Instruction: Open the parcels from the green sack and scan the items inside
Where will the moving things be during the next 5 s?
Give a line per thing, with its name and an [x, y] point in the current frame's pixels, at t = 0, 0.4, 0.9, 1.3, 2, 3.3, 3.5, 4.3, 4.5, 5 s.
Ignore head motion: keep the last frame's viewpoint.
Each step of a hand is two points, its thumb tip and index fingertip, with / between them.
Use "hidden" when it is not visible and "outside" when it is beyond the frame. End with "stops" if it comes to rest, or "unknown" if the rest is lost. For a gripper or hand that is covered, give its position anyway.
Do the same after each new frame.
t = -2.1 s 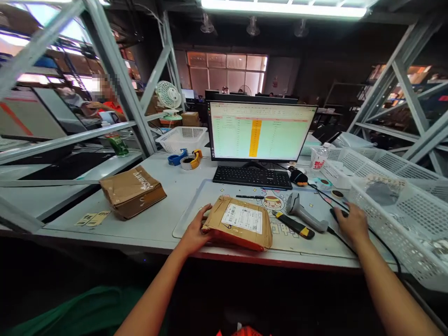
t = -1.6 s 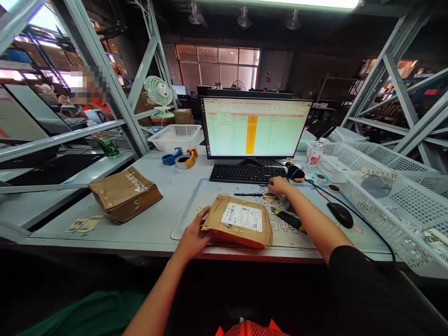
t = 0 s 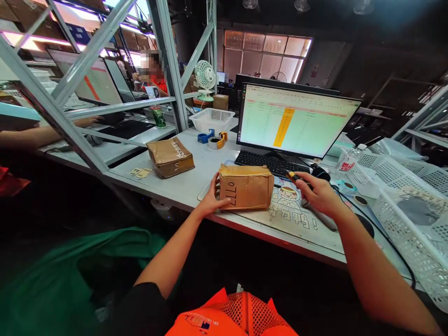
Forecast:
taped cardboard parcel with white label: [245, 189] [245, 192] [256, 195] [237, 188] [227, 178] [246, 201] [246, 202] [247, 198] [248, 199] [251, 199]
yellow and black utility knife: [300, 180] [257, 188] [303, 195] [286, 197] [302, 207] [303, 214] [310, 227] [304, 222] stops
left hand: [232, 203]/[217, 174] [231, 212]/[229, 180] [233, 212]/[236, 183] [233, 202]/[239, 176] [220, 194]/[202, 169] [233, 220]/[227, 197] [233, 217]/[226, 199] [220, 198]/[220, 166] [242, 206]/[243, 185] [248, 206]/[247, 194]
right hand: [297, 183]/[290, 178] [254, 191]/[248, 192] [300, 196]/[296, 193] [286, 202]/[281, 185] [292, 210]/[290, 192] [294, 208]/[289, 189] [297, 223]/[287, 203] [275, 189]/[270, 179] [261, 188]/[256, 181] [264, 190]/[258, 178]

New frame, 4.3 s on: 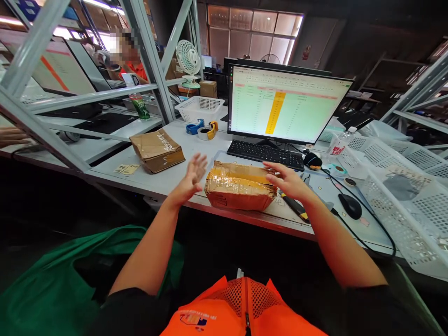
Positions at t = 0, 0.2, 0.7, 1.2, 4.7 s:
taped cardboard parcel with white label: [240, 187] [241, 187] [244, 188] [229, 192] hidden
clear oval zip pouch with pale blue trim: hidden hidden hidden [235, 194] [245, 176]
clear plastic wrapper: hidden hidden hidden [233, 192] [246, 174]
left hand: [212, 188]/[210, 156] [235, 195]/[235, 174] [241, 194]/[240, 182] [239, 232]/[235, 219] [244, 185]/[245, 169]
right hand: [268, 176]/[263, 166] [254, 176]/[249, 169] [256, 178]/[250, 167] [248, 182]/[245, 169] [321, 204]/[320, 194]

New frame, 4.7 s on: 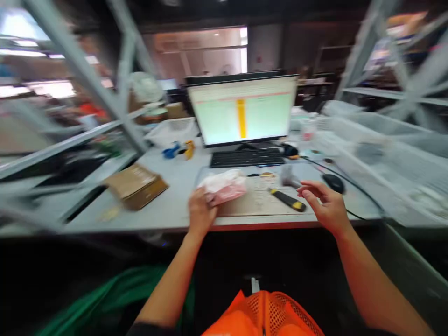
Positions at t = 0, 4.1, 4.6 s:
yellow and black utility knife: [288, 200] [288, 200] [278, 198]
clear oval zip pouch with pale blue trim: [224, 188] [202, 196] [202, 202]
clear plastic wrapper: [224, 185] [201, 192] [200, 198]
left hand: [225, 196]/[221, 180] [201, 206]/[182, 194] [183, 201]/[181, 197]

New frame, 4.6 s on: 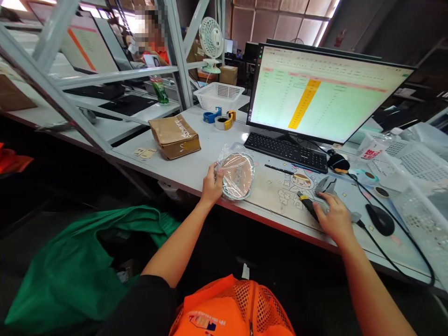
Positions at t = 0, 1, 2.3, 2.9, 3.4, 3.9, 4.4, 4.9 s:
yellow and black utility knife: [310, 207] [304, 181] [269, 186] [260, 184] [269, 188] [279, 191] [289, 194] [289, 194]
clear oval zip pouch with pale blue trim: [237, 176] [245, 185] [238, 183] [242, 184] [246, 185] [247, 186] [238, 188] [245, 190]
clear plastic wrapper: [236, 172] [245, 184] [238, 185] [241, 184] [246, 185] [247, 186] [237, 189] [241, 188]
beige oval pads: [237, 176] [245, 185] hidden hidden hidden hidden hidden [245, 190]
left hand: [221, 168]/[218, 163] [234, 171]/[232, 176] [231, 181]/[233, 173] [234, 177]/[233, 178] [235, 179]/[234, 177] [243, 178]/[240, 176] [236, 169]/[234, 169] [215, 167]/[217, 159]
right hand: [314, 202]/[317, 194] [300, 183]/[297, 176] [268, 191]/[263, 185] [258, 187]/[253, 183] unknown

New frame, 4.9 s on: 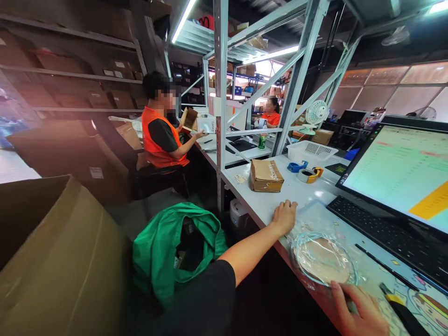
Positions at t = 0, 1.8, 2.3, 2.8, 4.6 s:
clear oval zip pouch with pale blue trim: [323, 259] [310, 241] [332, 247] [339, 260] [354, 250]
beige oval pads: [324, 259] [311, 242] [332, 252] [338, 263] [354, 253]
left hand: [293, 214]/[295, 208] [297, 240]/[291, 218] [320, 251]/[326, 227] [329, 268]/[327, 232] [345, 259]/[348, 230]

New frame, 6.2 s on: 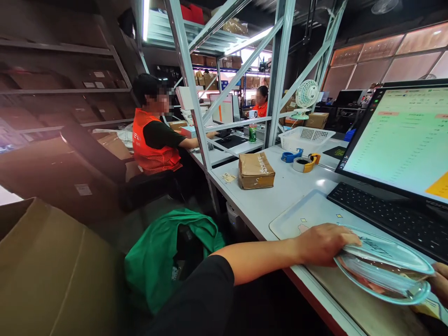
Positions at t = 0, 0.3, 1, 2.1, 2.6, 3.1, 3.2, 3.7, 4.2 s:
clear oval zip pouch with pale blue trim: [382, 268] [374, 257] [352, 245] [340, 241] [349, 249] [325, 220] [309, 211] [314, 214] [314, 214]
beige oval pads: [378, 275] [372, 265] hidden hidden hidden hidden [425, 250] [421, 258] [386, 238]
left hand: [351, 255]/[357, 244] [344, 246]/[353, 238] [324, 245]/[331, 225] [343, 260]/[330, 220] [336, 260]/[333, 228] [310, 219]/[309, 205] [300, 213]/[300, 199] [429, 300]/[406, 215] [384, 227]/[401, 227]

